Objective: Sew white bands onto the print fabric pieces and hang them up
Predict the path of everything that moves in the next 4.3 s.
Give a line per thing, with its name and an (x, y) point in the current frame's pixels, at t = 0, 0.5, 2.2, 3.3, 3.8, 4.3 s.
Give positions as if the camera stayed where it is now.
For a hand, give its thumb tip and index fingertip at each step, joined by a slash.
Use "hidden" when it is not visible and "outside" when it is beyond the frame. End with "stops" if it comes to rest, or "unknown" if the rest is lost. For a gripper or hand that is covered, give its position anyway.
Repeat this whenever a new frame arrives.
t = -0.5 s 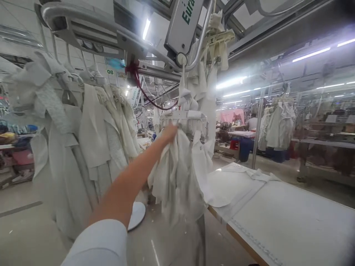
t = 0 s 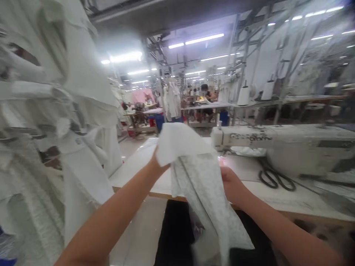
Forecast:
pale leopard-print fabric panel: (200, 185) (167, 242) (175, 184) (190, 178) (180, 173) (180, 173)
right hand: (204, 178)/(206, 186) (203, 246)/(199, 251) (174, 213)/(173, 212) unknown

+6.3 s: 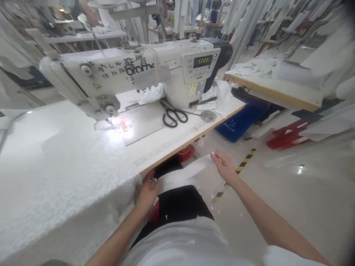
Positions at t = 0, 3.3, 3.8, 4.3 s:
pale leopard-print fabric panel: (67, 181) (70, 173) (76, 182) (74, 185)
long white fabric band: (185, 174) (121, 166) (122, 169) (123, 170)
left hand: (167, 178)/(162, 166) (112, 145)/(115, 136) (112, 147)/(116, 140) (113, 144)/(114, 135)

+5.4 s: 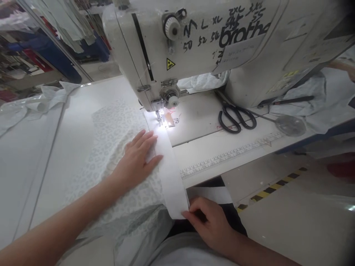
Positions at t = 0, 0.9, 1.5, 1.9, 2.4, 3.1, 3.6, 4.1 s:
pale leopard-print fabric panel: (116, 166) (99, 171) (104, 163) (85, 167) (73, 215) (94, 252) (97, 234) (92, 244)
long white fabric band: (171, 174) (148, 162) (159, 163) (147, 166) (165, 181) (187, 236) (188, 235) (186, 244)
left hand: (160, 156)/(159, 138) (156, 146)/(158, 131) (144, 115)/(144, 105) (131, 162)/(126, 138) (164, 212)/(180, 203) (188, 259)/(198, 249) (193, 265)/(203, 259) outside/(203, 261)
right hand: (187, 211)/(189, 218) (176, 179)/(171, 189) (166, 138)/(159, 143) (188, 221)/(177, 222) (186, 207)/(185, 191) (200, 260)/(202, 258) (205, 263)/outside (217, 259)/(207, 254)

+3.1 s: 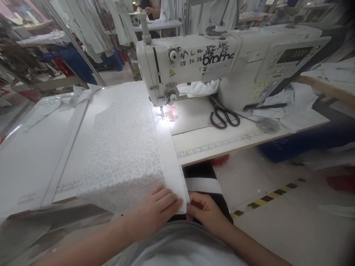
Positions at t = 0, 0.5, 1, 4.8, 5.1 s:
pale leopard-print fabric panel: (126, 151) (125, 147) (126, 151) (116, 141) (116, 141)
long white fabric band: (172, 166) (172, 165) (172, 165) (166, 145) (166, 145)
black smartphone: hidden hidden hidden (265, 178) (221, 183)
left hand: (175, 208)/(183, 204) (177, 213)/(186, 210) (176, 213)/(186, 211) (244, 176)/(236, 168) (215, 170)/(216, 174)
right hand: (183, 207)/(185, 213) (186, 210)/(190, 220) (196, 210)/(188, 204) (278, 201)/(263, 201) (241, 210)/(227, 208)

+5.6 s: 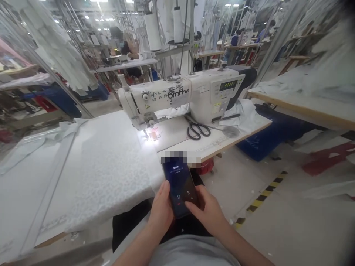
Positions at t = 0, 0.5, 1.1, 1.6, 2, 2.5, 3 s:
black smartphone: (180, 186) (179, 186) (177, 185) (177, 186) (172, 160) (175, 136) (176, 131)
left hand: (170, 180)/(175, 177) (168, 180)/(172, 176) (166, 180)/(172, 177) (165, 180)/(173, 177) (164, 151)/(171, 151) (166, 130)/(171, 130) (165, 121)/(169, 121)
right hand: (188, 203)/(189, 195) (197, 190)/(191, 197) (190, 194)/(189, 196) (197, 187)/(192, 198) (204, 158)/(202, 157) (197, 139)/(194, 134) (199, 137)/(196, 130)

